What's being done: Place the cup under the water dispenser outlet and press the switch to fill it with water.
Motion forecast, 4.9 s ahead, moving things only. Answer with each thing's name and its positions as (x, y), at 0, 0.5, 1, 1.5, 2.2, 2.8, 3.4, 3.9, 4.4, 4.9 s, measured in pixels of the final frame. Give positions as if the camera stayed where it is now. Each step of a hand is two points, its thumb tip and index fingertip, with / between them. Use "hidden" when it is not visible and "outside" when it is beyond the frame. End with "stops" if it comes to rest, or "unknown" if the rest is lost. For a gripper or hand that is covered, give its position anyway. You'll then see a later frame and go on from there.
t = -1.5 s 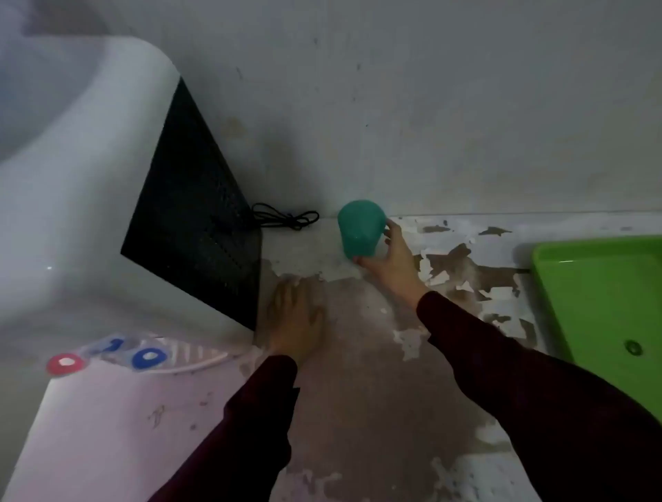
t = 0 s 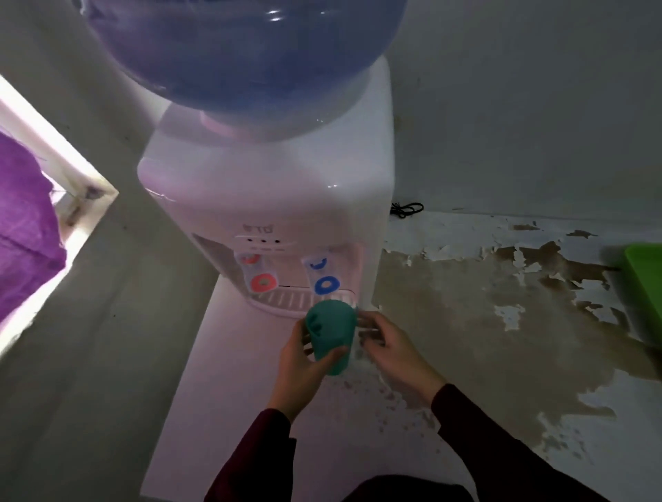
green plastic cup: (331, 333) (326, 299) (326, 293) (324, 293) (324, 293) (324, 293) (324, 293) (329, 291) stops
left hand: (347, 347)/(324, 315) (340, 314)/(317, 279) (341, 311)/(313, 275) (305, 301)/(297, 283) (314, 292)/(310, 305) (300, 282)/(311, 296) stops
right hand: (362, 336)/(354, 315) (355, 279)/(377, 256) (358, 275)/(370, 250) (360, 279)/(373, 251) (364, 279)/(377, 249) (359, 281)/(376, 251) (315, 319)/(342, 289) (319, 314)/(340, 278) (322, 316)/(339, 287) (362, 284)/(386, 257)

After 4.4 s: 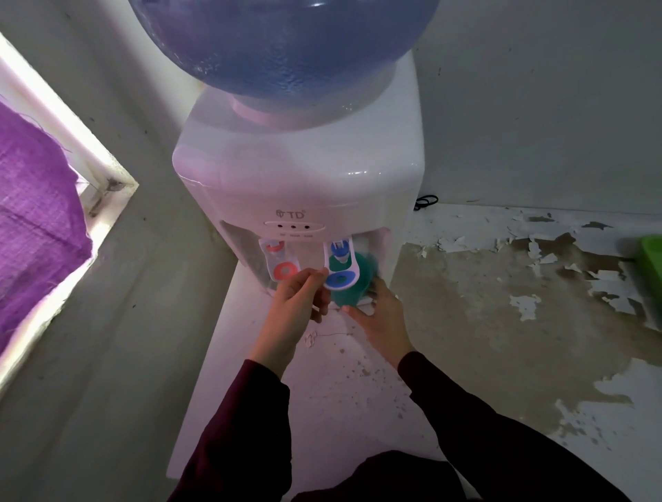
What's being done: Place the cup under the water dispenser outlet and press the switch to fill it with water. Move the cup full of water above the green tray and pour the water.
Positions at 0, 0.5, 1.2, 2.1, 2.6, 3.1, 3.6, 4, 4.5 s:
green plastic cup: (352, 278) (352, 280) (352, 280) (352, 280) (352, 280) (349, 279) (393, 319) (592, 320) outside
left hand: (324, 268)/(339, 281) (321, 270)/(336, 281) (318, 270)/(335, 282) (327, 278)/(333, 286) (335, 276)/(332, 270) (367, 298)/(342, 265) (402, 346)/(388, 303) (602, 353)/(580, 303) outside
right hand: (341, 304)/(358, 276) (382, 272)/(405, 246) (382, 270)/(401, 235) (383, 270)/(404, 233) (377, 285)/(400, 246) (370, 298)/(398, 258) (377, 342)/(404, 303) (556, 343)/(596, 307) outside

